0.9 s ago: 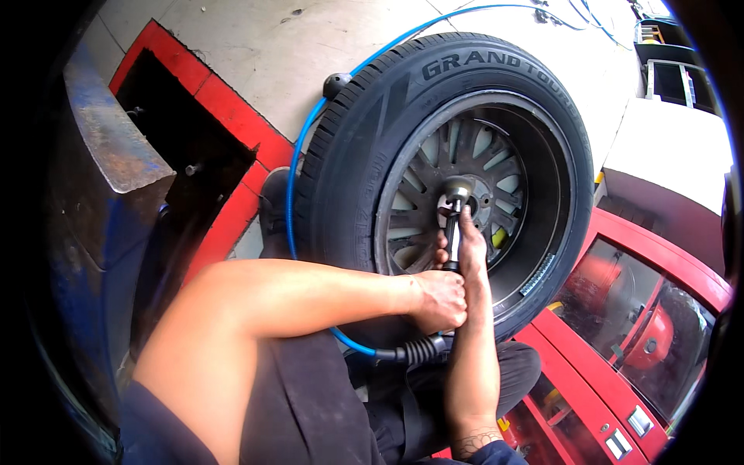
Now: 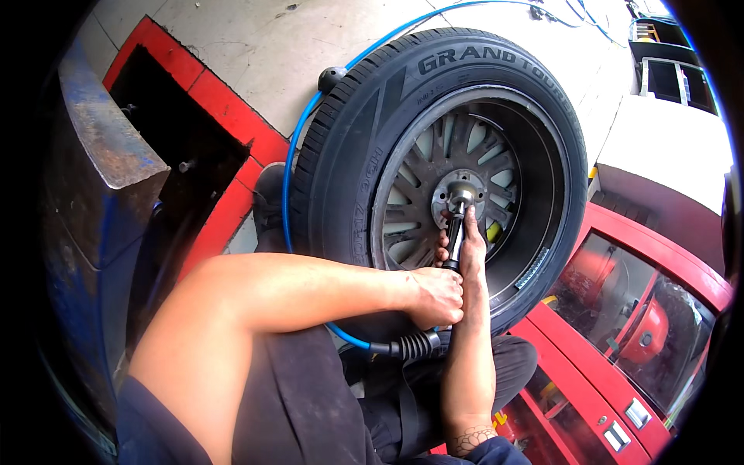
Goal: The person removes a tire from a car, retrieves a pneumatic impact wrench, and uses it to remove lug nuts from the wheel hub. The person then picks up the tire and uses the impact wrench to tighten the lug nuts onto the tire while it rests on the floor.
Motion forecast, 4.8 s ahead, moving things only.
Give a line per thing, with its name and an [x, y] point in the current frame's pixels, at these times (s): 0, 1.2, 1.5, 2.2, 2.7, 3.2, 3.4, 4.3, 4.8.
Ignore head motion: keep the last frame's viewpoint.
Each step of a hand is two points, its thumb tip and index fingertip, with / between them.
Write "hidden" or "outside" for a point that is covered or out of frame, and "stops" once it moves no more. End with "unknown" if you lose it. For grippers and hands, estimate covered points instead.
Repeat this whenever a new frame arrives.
right hand: [473, 210]/[443, 218] [471, 216]/[447, 222] [470, 217]/[446, 221] [469, 223]/[445, 226] [470, 225]/[445, 225] stops

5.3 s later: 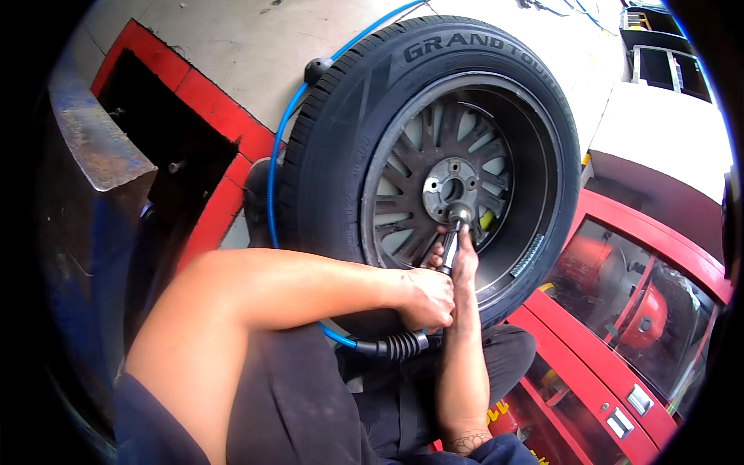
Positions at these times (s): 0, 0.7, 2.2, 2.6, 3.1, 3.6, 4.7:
left hand: [422, 323]/[424, 315] [420, 326]/[421, 317] [414, 328]/[420, 323] stops

